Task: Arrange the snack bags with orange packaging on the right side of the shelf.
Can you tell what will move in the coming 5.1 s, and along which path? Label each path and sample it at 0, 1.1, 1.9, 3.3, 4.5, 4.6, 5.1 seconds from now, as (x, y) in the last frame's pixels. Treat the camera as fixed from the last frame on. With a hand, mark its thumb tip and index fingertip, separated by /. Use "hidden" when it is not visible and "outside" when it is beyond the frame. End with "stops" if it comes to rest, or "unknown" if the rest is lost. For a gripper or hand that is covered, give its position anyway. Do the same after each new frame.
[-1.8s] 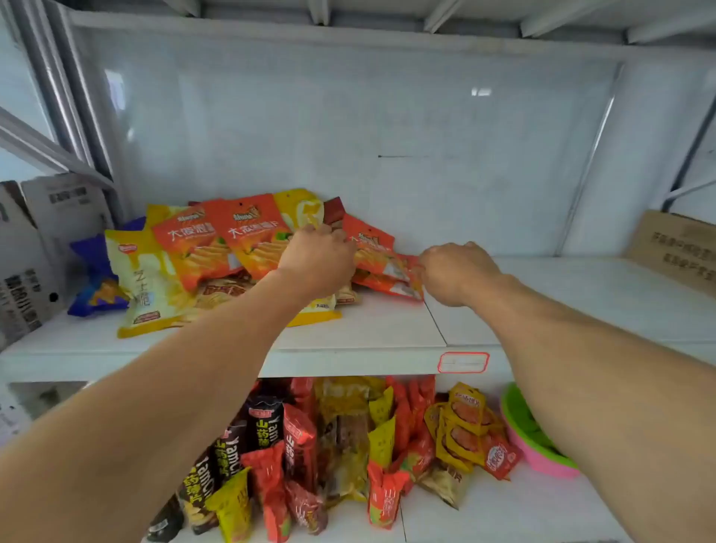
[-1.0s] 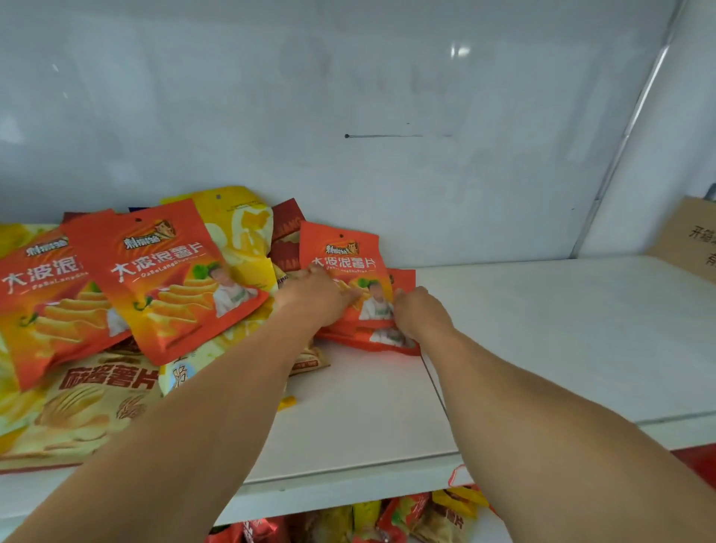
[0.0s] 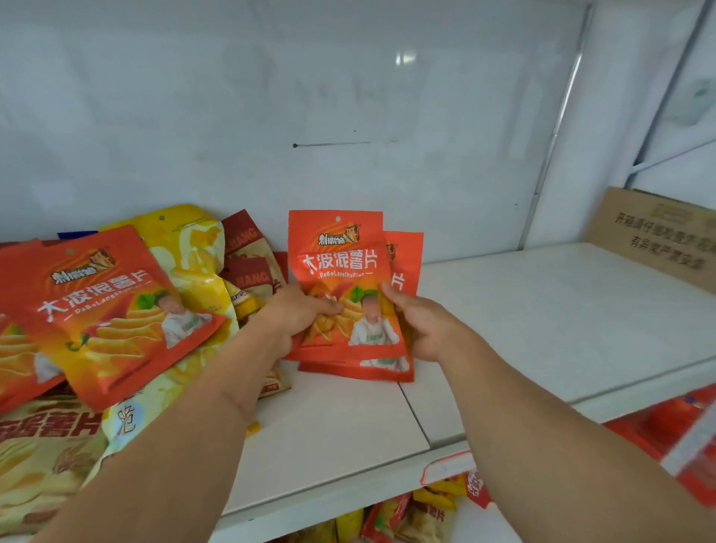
orange chip bag: (341, 286) (544, 273) (569, 242) (588, 250) hidden hidden hidden
orange chip bag: (397, 300) (609, 267) (598, 224) (590, 202) hidden hidden hidden
orange chip bag: (17, 353) (17, 353) (17, 353) (17, 353) (17, 353) (17, 353) outside
left hand: (346, 310)/(333, 297) (543, 286)/(518, 275) (559, 256)/(549, 249) (574, 249)/(530, 250) (271, 360)/(246, 358) (219, 361)/(193, 357) outside
right hand: (376, 285)/(368, 299) (608, 256)/(601, 270) (600, 212)/(590, 225) (583, 223)/(591, 215) (330, 317)/(330, 333) (282, 311)/(281, 322) (99, 301)/(158, 279)

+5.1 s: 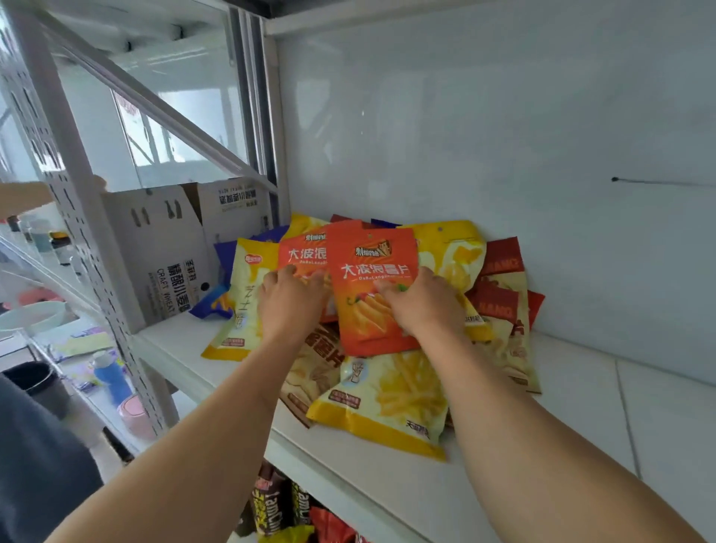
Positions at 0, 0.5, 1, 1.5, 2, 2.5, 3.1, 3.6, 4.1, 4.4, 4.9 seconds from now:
orange chip bag: (307, 266) (297, 269) (313, 283) (625, 496) outside outside hidden hidden hidden hidden hidden
orange chip bag: (375, 288) (368, 289) (463, 281) outside outside hidden hidden outside outside stops
left hand: (317, 268)/(292, 267) (314, 277)/(293, 268) (333, 297)/(329, 276) (576, 485)/(569, 436) outside outside unknown
right hand: (375, 276)/(416, 275) (374, 282)/(405, 303) (465, 280)/(485, 287) outside outside unknown

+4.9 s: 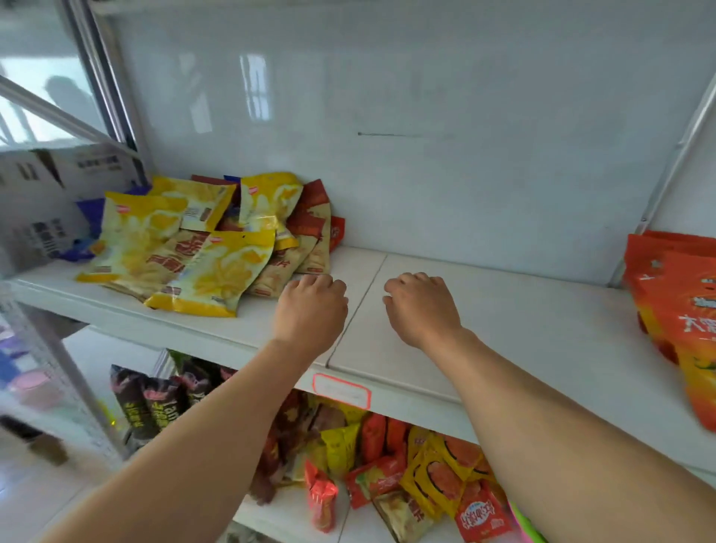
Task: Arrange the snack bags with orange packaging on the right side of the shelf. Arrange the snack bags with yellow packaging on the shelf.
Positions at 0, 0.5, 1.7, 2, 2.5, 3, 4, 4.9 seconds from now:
yellow cheese snack bag: (215, 272) (215, 272) (219, 272) (230, 263) (339, 271) (490, 293) (562, 303) (550, 305)
yellow cheese snack bag: (268, 207) (268, 207) (279, 200) (305, 196) (425, 222) (556, 271) (573, 242) (551, 243)
left hand: (337, 302)/(331, 304) (228, 258)/(217, 244) (215, 259)/(211, 252) (233, 256)/(234, 251) (343, 262)/(345, 255) (481, 280)/(482, 283) (555, 285)/(543, 287) (487, 268)/(464, 267)
right hand: (390, 292)/(389, 292) (276, 240)/(283, 238) (263, 208)/(282, 206) (299, 203)/(308, 208) (425, 224)/(429, 228) (570, 255)/(568, 277) (586, 260)/(587, 278) (552, 253)/(580, 244)

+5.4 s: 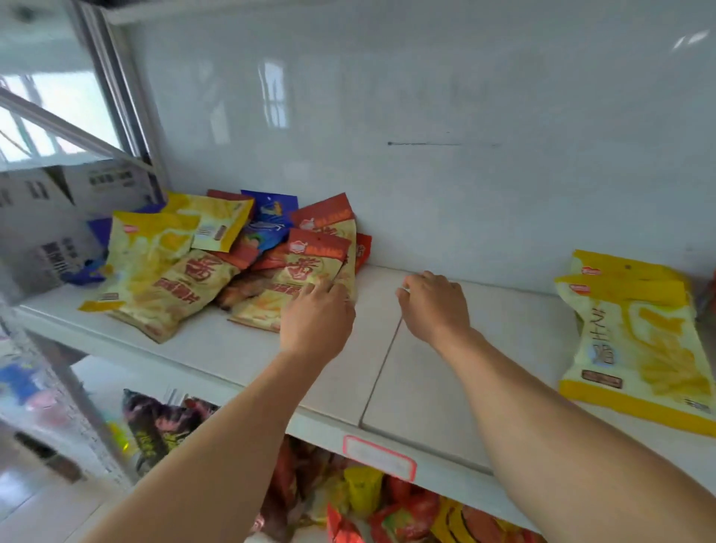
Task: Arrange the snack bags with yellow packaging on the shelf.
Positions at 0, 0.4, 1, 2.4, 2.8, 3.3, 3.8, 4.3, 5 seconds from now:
yellow cheese snack bag: (143, 257) (143, 257) (144, 249) (144, 251) (118, 225) (129, 238) (243, 326) (431, 366) (619, 412)
yellow cheese snack bag: (210, 219) (210, 219) (214, 220) (236, 219) (251, 206) (272, 214) (387, 286) (592, 346) (677, 353)
left hand: (347, 299)/(341, 296) (199, 287)/(201, 284) (155, 250)/(115, 246) (149, 239)/(122, 233) (123, 214)/(117, 207) (140, 219)/(136, 208) (257, 305)/(264, 285) (443, 341)/(438, 320) (609, 376)/(559, 343)
right hand: (402, 286)/(408, 289) (254, 267)/(263, 277) (202, 220)/(220, 214) (220, 200)/(241, 206) (229, 196)/(241, 209) (242, 203)/(250, 213) (370, 278)/(375, 299) (598, 334)/(603, 368) (704, 349)/(701, 372)

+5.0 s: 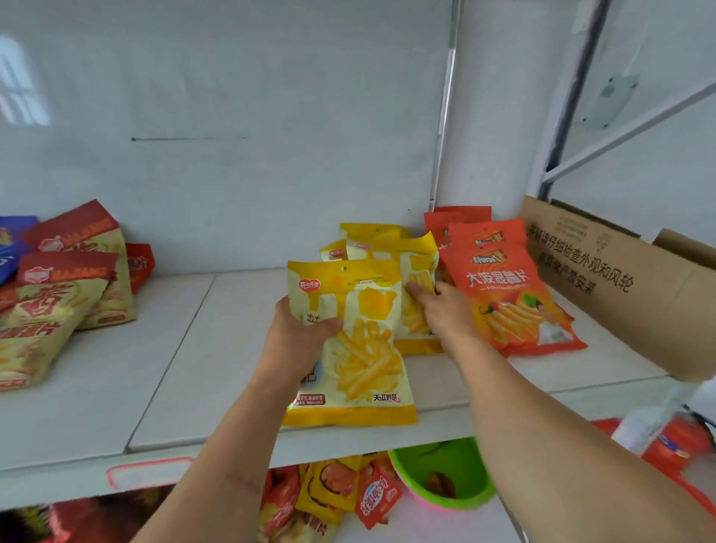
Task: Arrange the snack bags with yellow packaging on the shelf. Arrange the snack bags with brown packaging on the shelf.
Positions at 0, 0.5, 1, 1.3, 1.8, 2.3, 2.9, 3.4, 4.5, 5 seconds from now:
yellow cheese snack bag: (349, 341) (385, 329) (385, 319) (385, 314) (374, 321) (396, 313) stops
yellow cheese snack bag: (403, 286) (399, 245) (386, 240) stops
brown and tan Majiang chip bag: (47, 313) (47, 313) (47, 313) (47, 313) (47, 313) (47, 313) (47, 313) (51, 317) (129, 305) (204, 301)
brown and tan Majiang chip bag: (92, 249) (92, 249) (92, 249) (92, 249) (92, 249) (92, 249) (92, 249) (90, 246) (188, 235) (271, 256)
left hand: (346, 317)/(320, 302) (380, 312)/(337, 291) (383, 302)/(339, 287) (383, 296)/(343, 282) (319, 295)/(300, 284) (111, 326)/(109, 318) outside (53, 318)/(2, 305) (133, 303)/(133, 298) (207, 291)/(201, 292)
right hand: (407, 278)/(411, 294) (413, 264)/(414, 262) (396, 272)/(407, 280) (394, 269)/(410, 275) (374, 277)/(385, 263) (192, 301)/(202, 301) (55, 298)/(77, 301) (94, 260)/(124, 278) (190, 233)/(194, 258) (287, 243)/(288, 266)

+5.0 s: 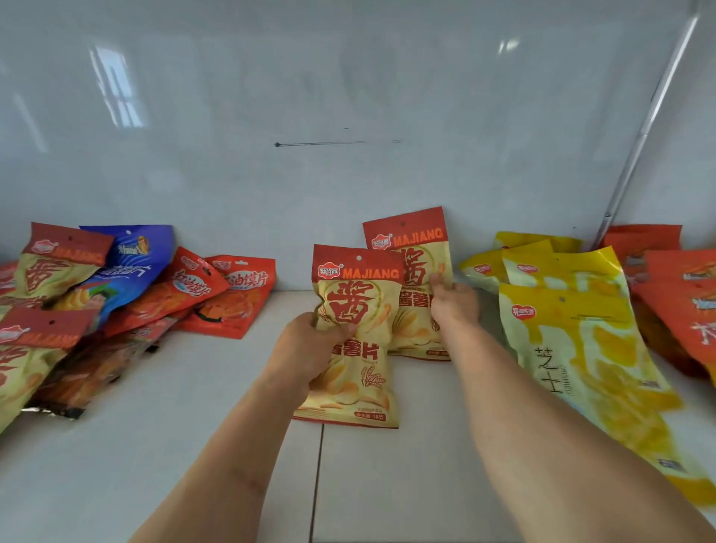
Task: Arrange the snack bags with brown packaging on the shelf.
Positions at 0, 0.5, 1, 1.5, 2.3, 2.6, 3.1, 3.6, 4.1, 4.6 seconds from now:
brown and tan Majiang chip bag: (352, 336) (396, 334) (419, 330) (423, 327) (426, 325) (426, 325) hidden hidden hidden hidden
brown and tan Majiang chip bag: (412, 280) (425, 262) (420, 240) (414, 240) (414, 240) (414, 240) hidden hidden hidden hidden
brown and tan Majiang chip bag: (25, 358) (25, 358) (25, 358) (25, 358) (25, 358) (25, 358) (10, 405) outside outside outside
brown and tan Majiang chip bag: (50, 269) (50, 269) (50, 269) (50, 269) (50, 269) (50, 269) (50, 269) (53, 275) (51, 265) (75, 246)
left hand: (357, 325)/(345, 323) (396, 322)/(381, 323) (410, 318)/(389, 318) (418, 320)/(395, 322) (266, 315)/(263, 321) (103, 346)/(114, 345) outside outside outside outside
right hand: (434, 266)/(431, 293) (445, 264)/(438, 276) (436, 261)/(435, 277) (434, 267)/(439, 281) (315, 290)/(323, 293) (169, 323)/(182, 334) outside/(30, 303) (19, 267)/(58, 287) outside/(35, 296) (7, 252)/(60, 262)

